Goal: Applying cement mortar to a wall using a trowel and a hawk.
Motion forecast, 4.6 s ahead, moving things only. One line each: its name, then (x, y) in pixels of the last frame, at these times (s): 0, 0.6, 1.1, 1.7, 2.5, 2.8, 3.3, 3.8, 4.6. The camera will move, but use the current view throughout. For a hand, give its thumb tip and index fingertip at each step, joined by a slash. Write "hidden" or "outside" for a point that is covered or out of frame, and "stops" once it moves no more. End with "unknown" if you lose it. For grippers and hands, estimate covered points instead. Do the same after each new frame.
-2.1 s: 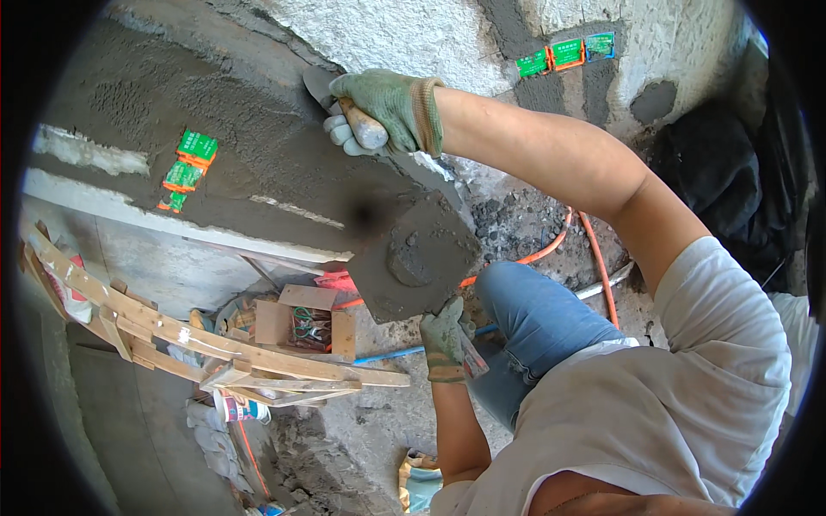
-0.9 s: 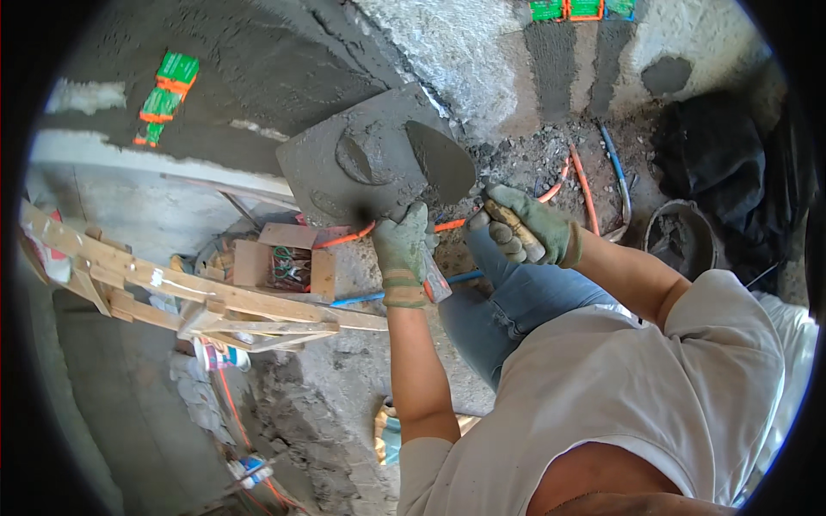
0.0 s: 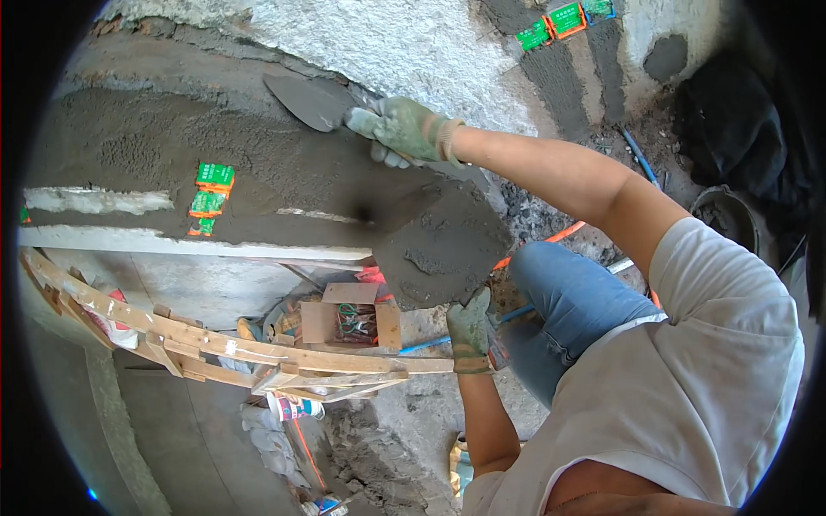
wooden-handled trowel: (323, 107) (376, 105) (300, 97) (356, 85) (305, 87) (399, 114) (338, 109) (441, 225) (259, 103)
square mortar hawk: (441, 248) (440, 259) (441, 259) (442, 249) (445, 259) (444, 265) (444, 264) (441, 254) (444, 251)
right hand: (354, 120)/(370, 141) (394, 106)/(409, 134) (314, 104)/(320, 130) (360, 80)/(366, 104) (345, 79)/(355, 103) (432, 128)/(432, 148) (355, 123)/(363, 155) (474, 219)/(488, 218) (317, 69)/(318, 55)

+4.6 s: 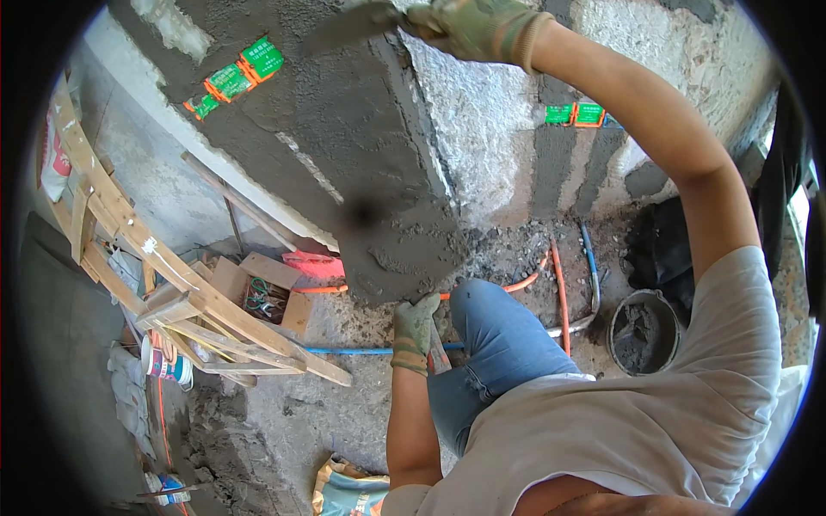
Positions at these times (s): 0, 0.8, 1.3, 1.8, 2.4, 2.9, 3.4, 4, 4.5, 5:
wooden-handled trowel: (368, 22) (640, 328) (618, 317) (645, 339) (622, 338) (656, 337) (656, 326) (621, 339) (595, 343) (596, 282)
square mortar hawk: (400, 252) (506, 259) (564, 343) (573, 347) (575, 353) (574, 360) (578, 360) (575, 356) (566, 340) (531, 304)
left hand: (436, 296)/(438, 299) (502, 300)/(497, 303) (533, 357)/(526, 348) (543, 362)/(537, 354) (541, 365)/(536, 358) (541, 374)/(537, 364) (542, 372)/(539, 365) (541, 367)/(535, 358) (537, 356)/(533, 349) (532, 354)/(530, 355)
right hand: (432, 32)/(436, 24) (640, 348)/(643, 351) (631, 334)/(634, 336) (654, 357)/(655, 362) (621, 351)/(616, 359) (655, 349)/(658, 355) (666, 331)/(666, 334) (620, 350)/(616, 357) (594, 358)/(599, 362) (600, 323)/(609, 320)

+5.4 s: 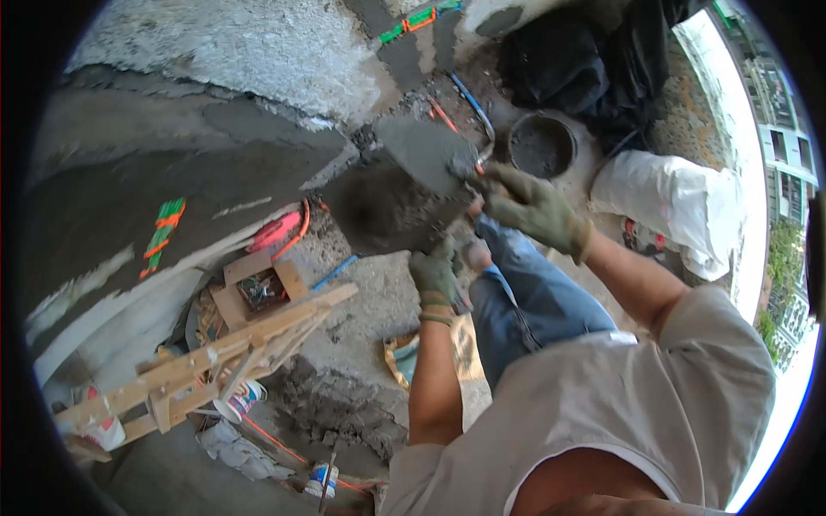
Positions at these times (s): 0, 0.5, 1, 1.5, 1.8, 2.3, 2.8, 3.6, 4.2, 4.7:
wooden-handled trowel: (435, 155) (423, 155) (371, 181) (250, 114) (218, 138) (247, 99) (210, 102) (265, 144) (250, 113) (198, 123)
square mortar hawk: (391, 206) (301, 200) (295, 241) (326, 284) (327, 302) (297, 281) (305, 285) (325, 320) (319, 295) (309, 284)
left hand: (450, 240)/(445, 243) (389, 252)/(381, 252) (384, 270)/(378, 273) (384, 310)/(384, 316) (391, 324)/(390, 329) (367, 308)/(373, 323) (378, 312)/(381, 321) (395, 333)/(396, 339) (391, 321)/(390, 323) (378, 308)/(375, 312)
right hand: (491, 204)/(485, 193) (519, 179)/(496, 235) (440, 182)/(443, 241) (296, 135)/(305, 126) (262, 156)/(276, 148) (245, 124)/(250, 141) (217, 136)/(227, 139) (303, 152)/(307, 150) (267, 130)/(269, 136) (198, 172)/(204, 179)

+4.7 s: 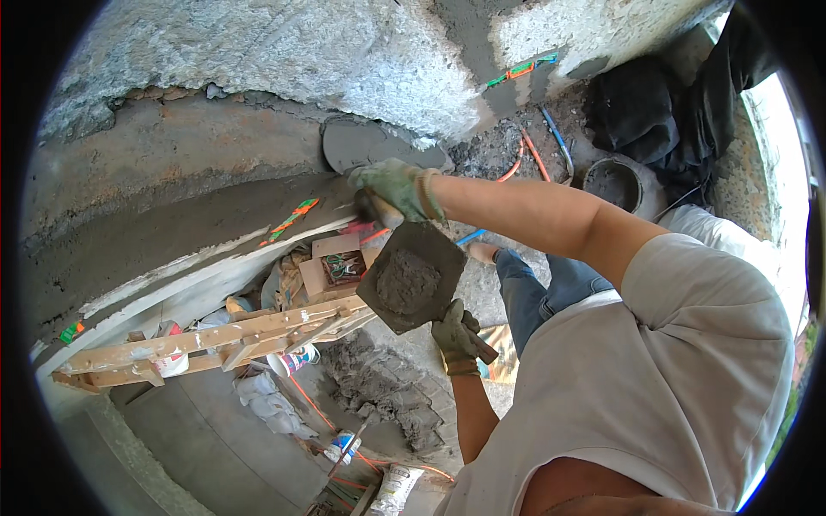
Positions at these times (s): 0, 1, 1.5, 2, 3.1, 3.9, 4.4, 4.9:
wooden-handled trowel: (351, 150) (368, 164) (422, 224) (439, 214) (250, 166) (300, 146) (355, 166) (344, 158)
square mortar hawk: (410, 276) (419, 285) (400, 253) (376, 241) (384, 253) (392, 262) (403, 258) (398, 272)
left hand: (458, 304)/(455, 306) (464, 310)/(461, 313) (459, 270)/(451, 271) (450, 266)/(447, 268) (439, 265)/(434, 267) (445, 280)/(440, 281) (450, 284)/(443, 284) (449, 289)/(442, 289)
right hand: (350, 187)/(353, 192) (383, 220)/(380, 217) (471, 243)/(471, 253) (488, 235)/(488, 261) (316, 190)/(334, 192) (312, 208)/(312, 203) (385, 200)/(396, 202) (363, 203)/(368, 217)

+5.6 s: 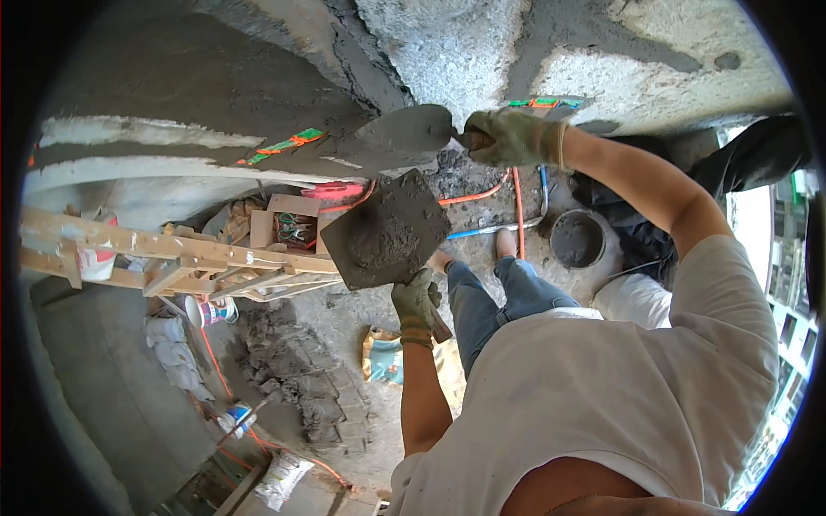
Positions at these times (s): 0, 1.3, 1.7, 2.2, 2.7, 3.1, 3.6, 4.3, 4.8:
wooden-handled trowel: (416, 129) (378, 89) (438, 142) (415, 141) (380, 132) (404, 120) (359, 68) (436, 152) (397, 123)
square mortar hawk: (385, 233) (378, 263) (375, 262) (376, 257) (368, 262) (376, 254) (366, 258) (387, 242) (376, 265)
left hand: (427, 271)/(419, 271) (421, 293)/(416, 296) (413, 300)/(407, 301) (406, 297)/(405, 300) (405, 292)/(402, 295) (406, 294)/(403, 298) (410, 287)/(404, 289) (421, 286)/(414, 286) (414, 300)/(409, 302)
right hand: (475, 152)/(478, 139) (440, 111)/(447, 99) (449, 149)/(441, 166) (414, 155)/(403, 165) (398, 147)/(392, 162) (404, 137)/(406, 150) (355, 90)/(348, 111) (474, 172)/(478, 169) (443, 128)/(441, 122)

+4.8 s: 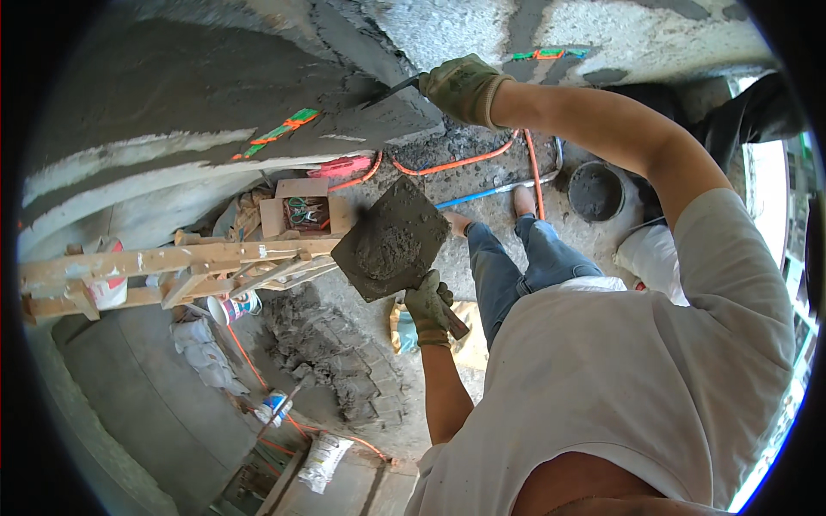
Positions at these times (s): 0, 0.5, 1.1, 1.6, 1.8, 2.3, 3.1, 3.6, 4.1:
wooden-handled trowel: (392, 90) (339, 78) (339, 73) (429, 201) (407, 187) (431, 148) (489, 141) (474, 111) (322, 37)
square mortar hawk: (391, 241) (387, 237) (395, 228) (366, 170) (385, 175) (419, 176) (383, 143) (391, 152) (356, 194)
left hand: (435, 273)/(430, 276) (434, 267)/(428, 269) (441, 260)/(434, 260) (431, 212)/(428, 215) (461, 210)/(455, 211) (473, 218)/(469, 214) (460, 191)/(452, 191) (473, 200)/(467, 200) (414, 241)/(406, 238)
right hand: (444, 90)/(440, 84) (400, 93)/(398, 73) (404, 96)/(407, 73) (493, 192)/(479, 165) (473, 179)/(452, 154) (522, 154)/(509, 116) (550, 160)/(530, 205) (518, 140)/(525, 176) (353, 71)/(364, 70)

